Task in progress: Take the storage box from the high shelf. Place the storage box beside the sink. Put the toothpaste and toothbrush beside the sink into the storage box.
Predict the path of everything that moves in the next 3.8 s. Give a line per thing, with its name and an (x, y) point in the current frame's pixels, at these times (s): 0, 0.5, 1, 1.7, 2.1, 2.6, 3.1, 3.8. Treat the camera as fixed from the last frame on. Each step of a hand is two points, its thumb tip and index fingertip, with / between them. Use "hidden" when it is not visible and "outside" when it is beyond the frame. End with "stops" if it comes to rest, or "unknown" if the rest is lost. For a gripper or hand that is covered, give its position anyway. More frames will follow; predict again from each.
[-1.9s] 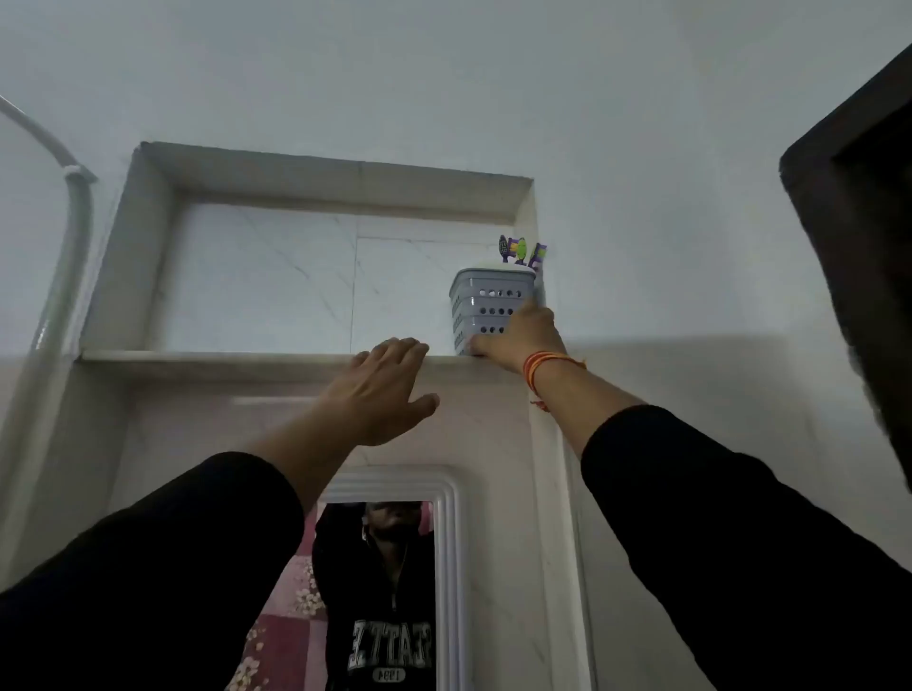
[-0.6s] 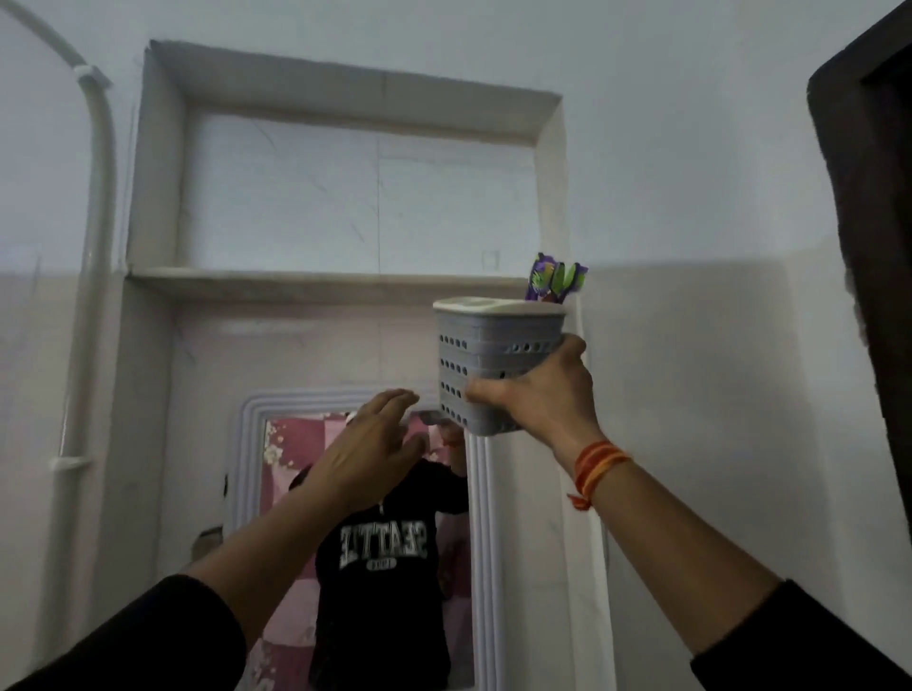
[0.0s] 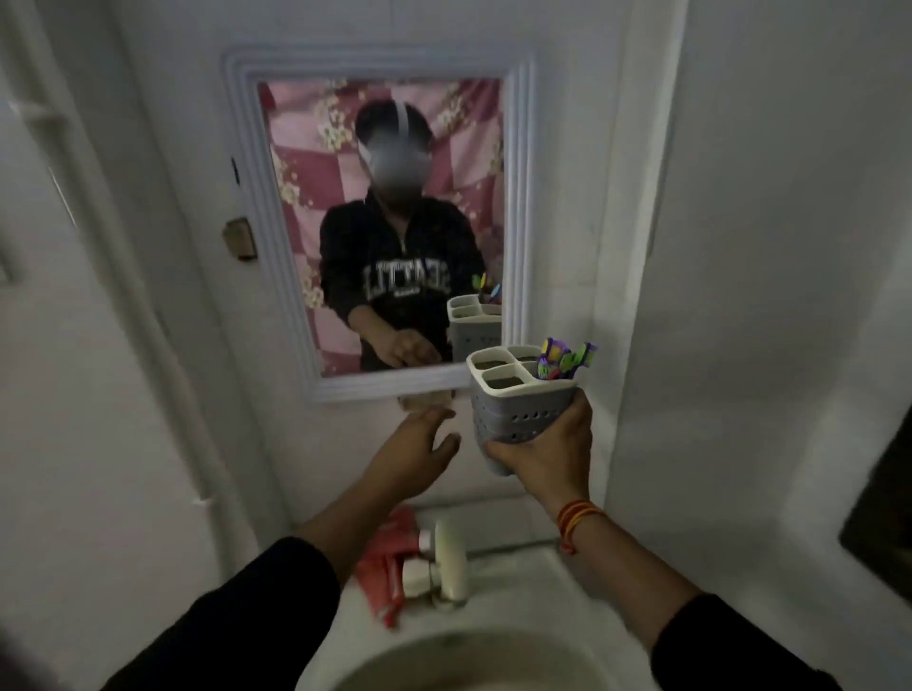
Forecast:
grey perforated storage box: (522, 403) (517, 531) (513, 556) stops
red toothpaste tube with white cap: (400, 540) (400, 540) (412, 517) (499, 508) (523, 512) stops
slim red toothpaste tube: hidden hidden hidden hidden hidden (416, 542) (455, 483) (490, 509)
left hand: (456, 435)/(451, 414) (415, 543)/(425, 525) (433, 542)/(428, 524) (498, 524)/(511, 499) (519, 513)/(517, 509) (430, 522)/(412, 514) (469, 486)/(454, 481) (511, 485)/(497, 495)
right hand: (481, 445)/(561, 385) (483, 585)/(553, 532) (478, 621)/(539, 557) (488, 621)/(531, 552) (491, 616)/(532, 559) (495, 617)/(527, 564) (504, 623)/(531, 568) (502, 614)/(531, 581)

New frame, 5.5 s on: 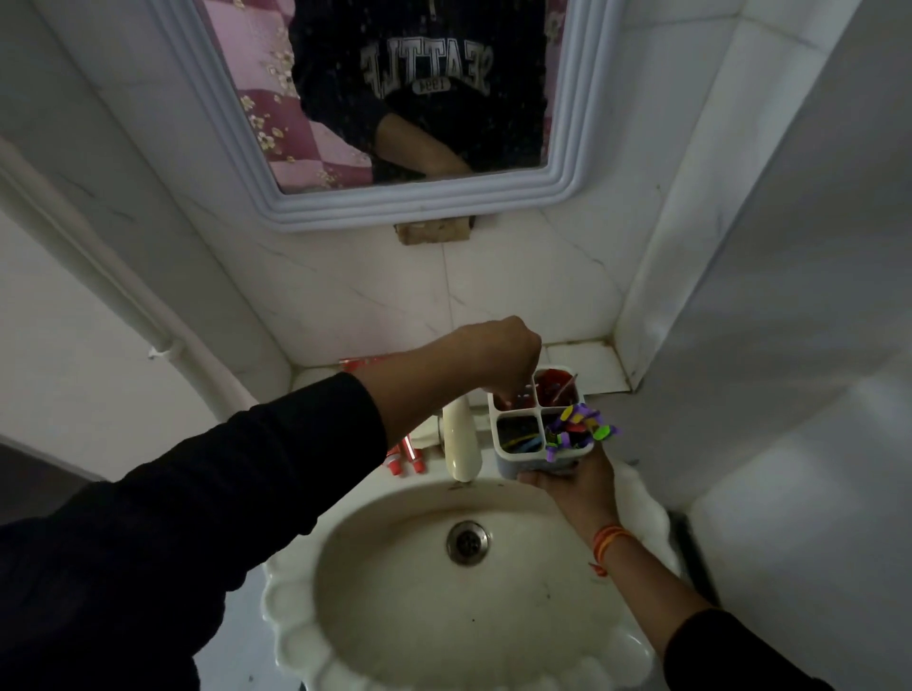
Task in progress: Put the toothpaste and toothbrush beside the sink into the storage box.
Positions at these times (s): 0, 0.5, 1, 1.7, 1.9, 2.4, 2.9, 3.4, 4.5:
slim red toothpaste tube: (368, 360) (374, 363) (378, 365) (522, 364) (520, 392) (513, 400) (477, 394) (497, 397) (512, 403)
slim red toothpaste tube: (412, 453) (412, 453) (412, 453) (412, 453) (412, 453) (412, 453) (397, 436) (432, 354) (511, 445)
left hand: (508, 387)/(514, 375) (454, 350)/(458, 346) (407, 368)/(405, 367) (519, 356)/(525, 340) (511, 379)/(521, 368) (443, 361)/(447, 348) (406, 413)/(387, 399) (437, 313)/(449, 310) (417, 371)/(412, 366)
right hand: (518, 479)/(547, 443) (522, 476)/(548, 447) (518, 474)/(543, 454) (518, 474)/(543, 447) (538, 460)/(548, 430) (518, 481)/(544, 429) (506, 479)/(539, 432) (523, 469)/(543, 432) (518, 469)/(543, 432)

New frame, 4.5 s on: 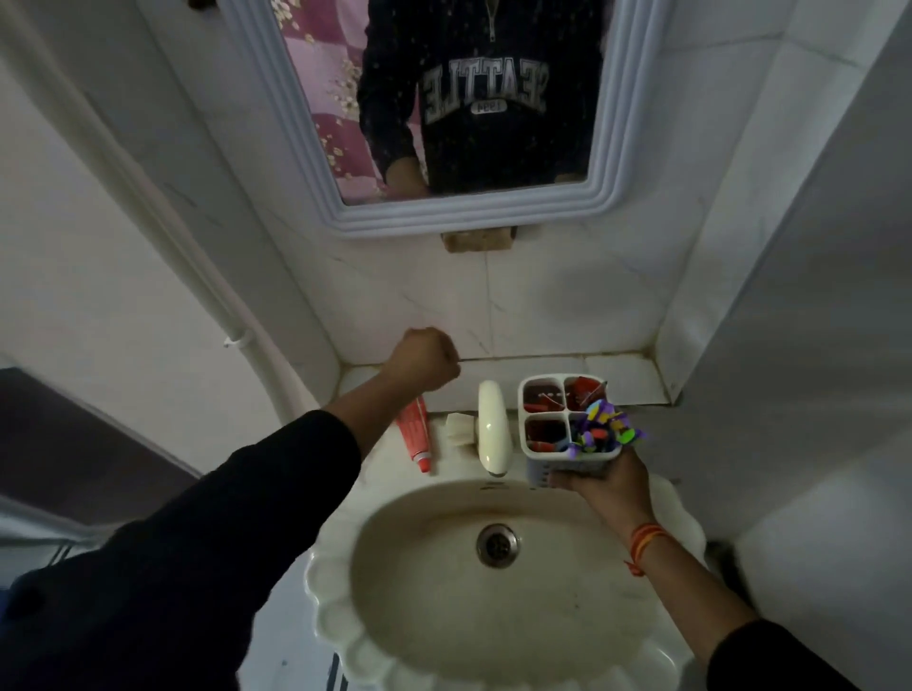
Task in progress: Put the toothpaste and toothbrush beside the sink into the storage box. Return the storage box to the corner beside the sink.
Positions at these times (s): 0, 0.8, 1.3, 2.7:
grey perforated storage box: (569, 429) (569, 427) (568, 430) (630, 356)
red toothpaste tube with white cap: (586, 393) (585, 393) (587, 391) (649, 315)
slim red toothpaste tube: (544, 400) (543, 401) hidden (611, 317)
slim red toothpaste tube: (543, 445) (543, 445) hidden (613, 354)
wide red toothpaste tube: (415, 432) (447, 338) (549, 406) (614, 339)
left hand: (456, 370)/(451, 365) (452, 342)/(439, 334) (545, 391)/(551, 376) (596, 303)/(608, 320)
right hand: (549, 470)/(575, 437) (551, 485)/(576, 439) (545, 482)/(579, 434) (638, 396)/(661, 358)

